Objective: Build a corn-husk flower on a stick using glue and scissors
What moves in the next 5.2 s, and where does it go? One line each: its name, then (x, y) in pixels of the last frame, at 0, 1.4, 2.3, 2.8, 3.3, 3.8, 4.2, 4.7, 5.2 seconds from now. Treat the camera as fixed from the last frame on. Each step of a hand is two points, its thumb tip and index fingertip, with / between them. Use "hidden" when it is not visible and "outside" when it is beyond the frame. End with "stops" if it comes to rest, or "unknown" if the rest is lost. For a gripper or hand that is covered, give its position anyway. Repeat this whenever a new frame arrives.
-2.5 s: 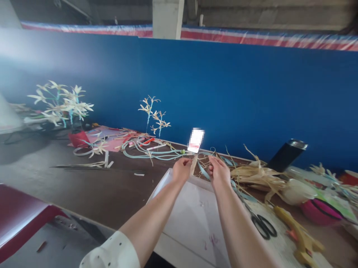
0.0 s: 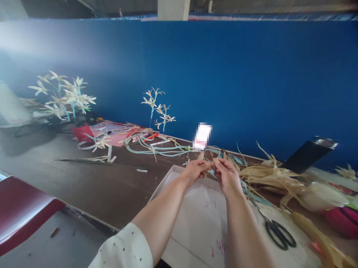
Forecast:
left hand: (213, 163)/(212, 166) (210, 164)/(211, 165) (214, 165)/(214, 167) (214, 164)/(212, 166) (215, 165)/(214, 165) (215, 167)/(216, 166) (216, 171)/(217, 166) (215, 167)/(213, 168) (215, 165)/(213, 167)

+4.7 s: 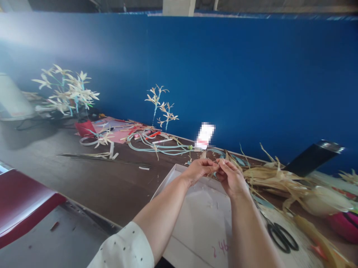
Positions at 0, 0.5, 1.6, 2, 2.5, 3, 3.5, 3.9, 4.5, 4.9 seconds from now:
corn-husk strip with a thin twisted end: (214, 164) (214, 163) (209, 157) (209, 157) (209, 157) (209, 158) (208, 157) (202, 155) stops
left hand: (220, 167)/(217, 168) (219, 166)/(217, 167) (212, 159)/(211, 158) (211, 159)/(210, 157) (212, 159)/(210, 158) (211, 159)/(210, 157) (210, 159)/(209, 158) (198, 157)/(199, 155) stops
right hand: (221, 162)/(218, 161) (220, 162)/(218, 161) (212, 162)/(212, 160) (211, 161)/(211, 161) (210, 162)/(210, 162) (210, 162)/(210, 162) (210, 163)/(211, 163) (210, 144)/(208, 143) (208, 142)/(206, 142) (213, 142)/(212, 142)

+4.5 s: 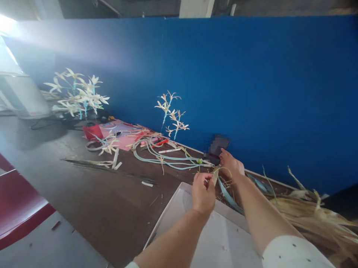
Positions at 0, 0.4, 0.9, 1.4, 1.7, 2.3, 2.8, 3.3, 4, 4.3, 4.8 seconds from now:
corn-husk strip with a thin twisted end: (215, 175) (216, 176) (216, 178) (220, 179) (222, 181) (226, 186) (232, 193) (236, 196) (229, 189) stops
left hand: (210, 180)/(212, 178) (210, 180)/(212, 178) (211, 182)/(214, 179) (221, 187)/(224, 186) (222, 188)/(224, 186) (230, 197)/(232, 196) (241, 204)/(237, 200) (243, 206)/(240, 201) (234, 192)/(230, 190) stops
right hand: (222, 158)/(219, 157) (228, 159)/(227, 158) (253, 178)/(253, 177) (233, 193)/(232, 191) (238, 195)/(235, 189) (239, 192)/(236, 192) (244, 195)/(243, 196) (245, 199)/(244, 196) (238, 197)/(243, 194) (236, 198)/(234, 197) (232, 199)/(230, 198)

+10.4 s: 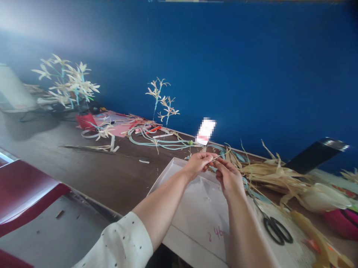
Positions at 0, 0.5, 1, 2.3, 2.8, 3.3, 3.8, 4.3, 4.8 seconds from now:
right hand: (216, 160)/(216, 158) (218, 161)/(218, 156) (217, 162)/(216, 156) (218, 160)/(217, 159) (211, 163)/(212, 158) (211, 163)/(211, 160) (210, 163)/(210, 163) stops

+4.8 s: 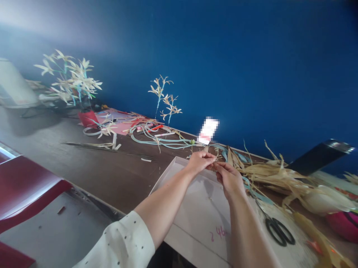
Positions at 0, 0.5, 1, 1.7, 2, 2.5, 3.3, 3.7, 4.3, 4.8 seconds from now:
left hand: (216, 159)/(216, 159) (216, 159)/(216, 159) (216, 159)/(215, 159) (215, 159)/(215, 159) (214, 159)/(215, 159) (215, 159)/(215, 158) (217, 160)/(217, 159) (217, 160)/(217, 159) (216, 159)/(215, 161) (220, 163)/(216, 166)

